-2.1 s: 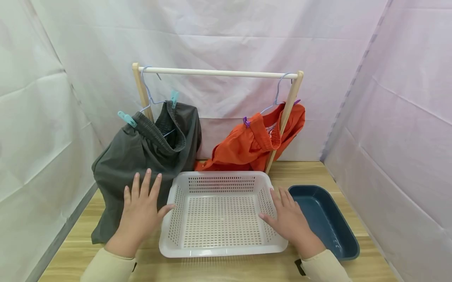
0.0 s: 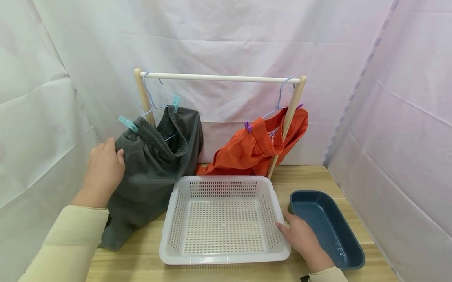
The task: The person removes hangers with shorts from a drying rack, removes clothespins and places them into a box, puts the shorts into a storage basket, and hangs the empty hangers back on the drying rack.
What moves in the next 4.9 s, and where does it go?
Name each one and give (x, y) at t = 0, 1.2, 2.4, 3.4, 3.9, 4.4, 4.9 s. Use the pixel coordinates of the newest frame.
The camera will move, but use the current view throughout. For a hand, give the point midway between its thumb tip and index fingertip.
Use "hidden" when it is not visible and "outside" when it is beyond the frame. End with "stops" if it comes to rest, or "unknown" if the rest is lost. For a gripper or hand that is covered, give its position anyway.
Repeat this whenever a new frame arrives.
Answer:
dark gray shorts: (148, 167) (147, 165) (140, 163) (124, 173) (118, 181) (113, 183) (114, 186)
light blue wire hanger: (153, 109) (150, 105) (142, 98) (113, 105) (100, 112) (88, 112) (84, 107)
teal clothespin: (177, 103) (176, 100) (174, 92) (157, 97) (153, 105) (149, 107) (153, 106)
teal clothespin: (129, 124) (122, 119) (108, 118) (72, 134) (54, 142) (38, 144) (31, 138)
left hand: (114, 146) (104, 143) (86, 144) (52, 160) (32, 166) (16, 168) (12, 162)

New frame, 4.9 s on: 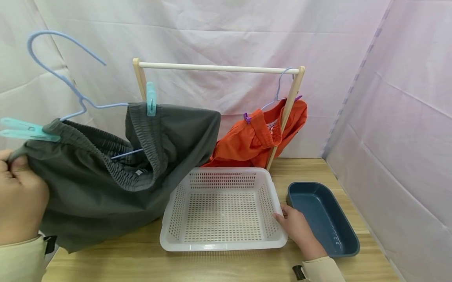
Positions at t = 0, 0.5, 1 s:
dark gray shorts: (114, 179) (116, 171) (139, 163)
light blue wire hanger: (82, 99) (69, 82) (97, 68)
teal clothespin: (151, 99) (146, 81) (173, 73)
teal clothespin: (30, 131) (23, 119) (48, 102)
left hand: (12, 154) (8, 143) (35, 127)

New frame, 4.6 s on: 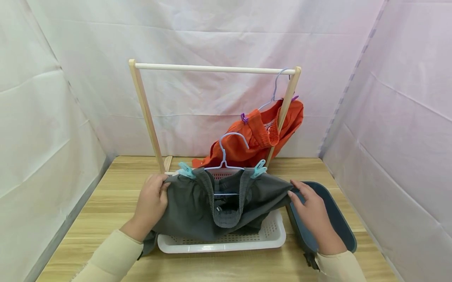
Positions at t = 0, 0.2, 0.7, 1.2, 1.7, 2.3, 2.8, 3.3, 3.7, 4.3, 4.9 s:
dark gray shorts: (219, 208) (219, 208) (222, 211) (222, 212) (222, 214) (221, 216) stops
light blue wire hanger: (225, 162) (226, 164) (230, 169) (229, 173) (228, 178) (227, 182) (227, 185) stops
teal clothespin: (259, 169) (260, 171) (263, 175) (261, 180) (260, 184) (258, 188) stops
teal clothespin: (186, 171) (188, 172) (193, 177) (194, 181) (194, 186) (194, 189) stops
left hand: (167, 182) (169, 183) (174, 188) (175, 189) (177, 194) (175, 197) (174, 198) stops
right hand: (291, 188) (289, 188) (290, 190) (288, 195) (288, 199) (286, 202) (284, 205) (284, 205) (283, 203) (275, 198) (263, 191)

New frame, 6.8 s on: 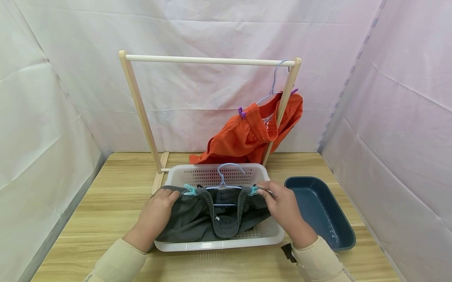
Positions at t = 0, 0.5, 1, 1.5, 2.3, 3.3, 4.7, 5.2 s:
teal clothespin: (254, 190) (255, 190) (256, 191) (255, 190) (264, 185) (286, 181) (297, 184) hidden
right hand: (258, 191) (260, 193) (259, 193) (259, 195) (270, 190) (289, 183) (297, 186) (298, 192)

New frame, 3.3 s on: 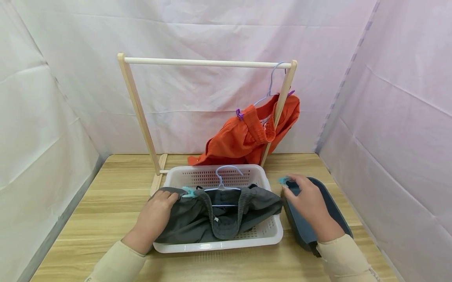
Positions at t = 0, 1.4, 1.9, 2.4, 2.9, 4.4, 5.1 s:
teal clothespin: (284, 181) (295, 184) hidden hidden hidden hidden hidden
right hand: (287, 183) (295, 186) (296, 192) (300, 196) (300, 197) (292, 201) (294, 202)

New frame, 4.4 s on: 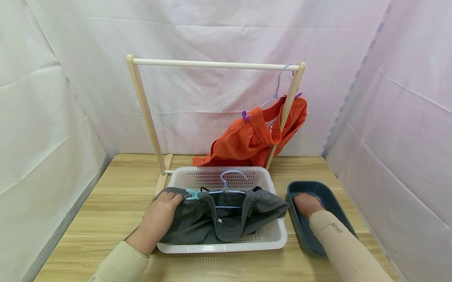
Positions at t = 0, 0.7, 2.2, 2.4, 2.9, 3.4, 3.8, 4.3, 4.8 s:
right hand: (298, 205) (300, 206) (305, 180) (304, 181) (298, 183) (285, 190) (269, 197) (247, 201) (227, 202)

